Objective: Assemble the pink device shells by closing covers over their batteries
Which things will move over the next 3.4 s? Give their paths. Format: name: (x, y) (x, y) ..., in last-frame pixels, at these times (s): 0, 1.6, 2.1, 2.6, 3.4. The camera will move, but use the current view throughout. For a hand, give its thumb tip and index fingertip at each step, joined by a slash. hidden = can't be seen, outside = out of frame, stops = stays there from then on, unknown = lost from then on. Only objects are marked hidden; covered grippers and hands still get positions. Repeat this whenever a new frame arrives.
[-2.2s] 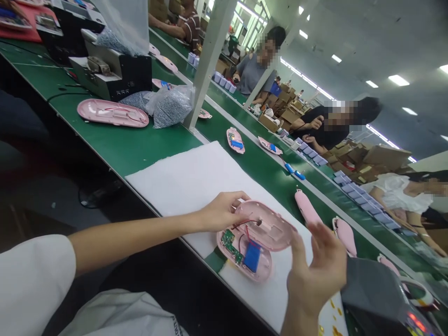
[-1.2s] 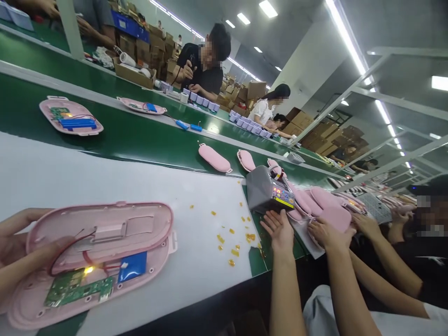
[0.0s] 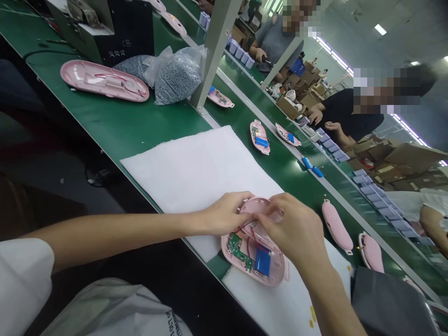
pink shell cover: (260, 219) (326, 209) stops
pink shell base with battery and circuit board: (260, 136) hidden hidden (261, 240) (272, 268)
pink shell cover: hidden hidden hidden outside (308, 265)

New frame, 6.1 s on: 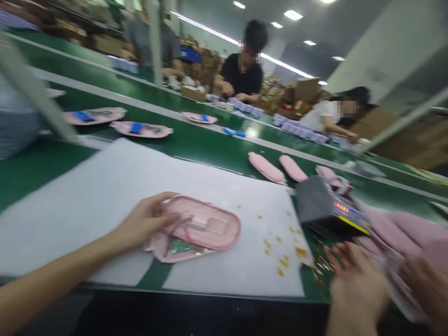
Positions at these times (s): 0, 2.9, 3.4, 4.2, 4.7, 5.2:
pink shell cover: (202, 222) (247, 165) stops
pink shell base with battery and circuit board: (141, 130) hidden (188, 240) (169, 271) (180, 230) (177, 219)
pink shell cover: hidden hidden hidden (221, 238) (239, 261) (231, 271)

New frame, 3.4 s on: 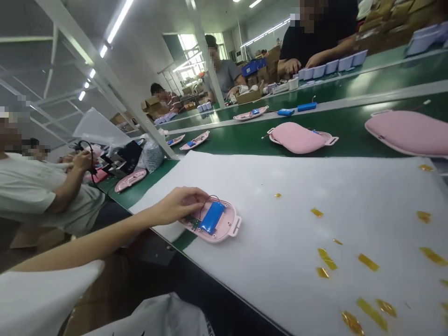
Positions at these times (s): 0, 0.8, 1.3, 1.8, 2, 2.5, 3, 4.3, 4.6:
pink shell base with battery and circuit board: (209, 217) (185, 233) (197, 204) (207, 200) (202, 209) (189, 209) (193, 214) stops
pink shell cover: hidden (276, 215) (303, 259) (282, 275) (304, 229) (249, 200) (232, 189) hidden (222, 197)
left hand: (202, 203)/(207, 201) (167, 248)/(188, 234) (174, 200)/(180, 207) (187, 198)/(192, 208) (176, 205)/(178, 211) (163, 183)/(168, 185) (163, 183)/(166, 175) unknown

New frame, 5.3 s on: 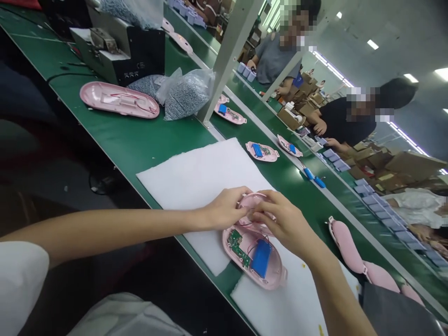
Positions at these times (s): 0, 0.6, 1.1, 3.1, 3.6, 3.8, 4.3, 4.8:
pink shell cover: (256, 211) (259, 213) (262, 215) (345, 237) stops
pink shell base with battery and circuit board: (262, 151) (262, 151) (262, 151) hidden hidden hidden (274, 290) (271, 284)
pink shell cover: hidden hidden hidden hidden hidden hidden outside (328, 295)
right hand: (259, 213)/(254, 221) (259, 206)/(254, 212) (260, 206)/(271, 205) unknown

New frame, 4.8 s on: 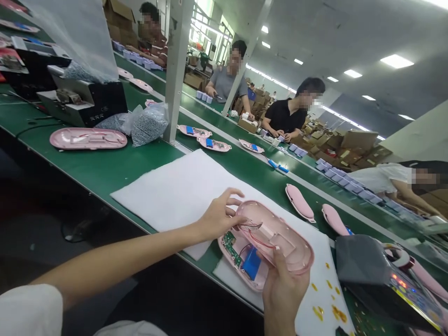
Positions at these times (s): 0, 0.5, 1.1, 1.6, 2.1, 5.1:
pink shell cover: (274, 237) (252, 223) (246, 221) (256, 221) (250, 213) (292, 195)
pink shell base with battery and circuit board: (214, 144) (214, 144) (214, 144) (214, 144) (214, 144) (230, 222)
left hand: (249, 219)/(247, 201) (243, 215)/(243, 212) (247, 214)/(237, 214) (247, 212)/(240, 209) (236, 207)/(235, 205) (251, 226)/(240, 223)
right hand: (278, 241)/(288, 227) (246, 213)/(250, 215) outside (333, 249)/(325, 256) (240, 203)/(238, 212) unknown

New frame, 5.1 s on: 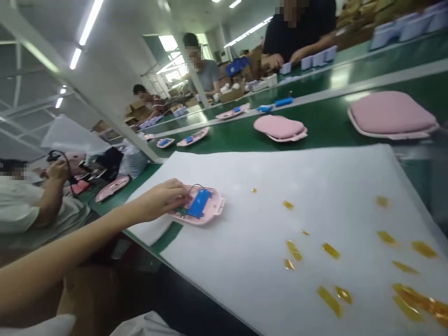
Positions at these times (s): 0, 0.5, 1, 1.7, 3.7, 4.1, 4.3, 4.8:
pink shell base with battery and circuit board: (195, 204) (194, 207) (185, 204) (185, 209) stops
pink shell cover: hidden hidden (173, 240) (160, 186) (177, 182) (158, 183) (163, 183) (167, 181)
left hand: (185, 201)/(186, 202) (160, 186)/(164, 187) (159, 184)/(165, 186) (154, 181)/(161, 184) (160, 183)/(171, 184) (156, 183)/(165, 183) (158, 186)/(159, 187) (158, 185)/(162, 184)

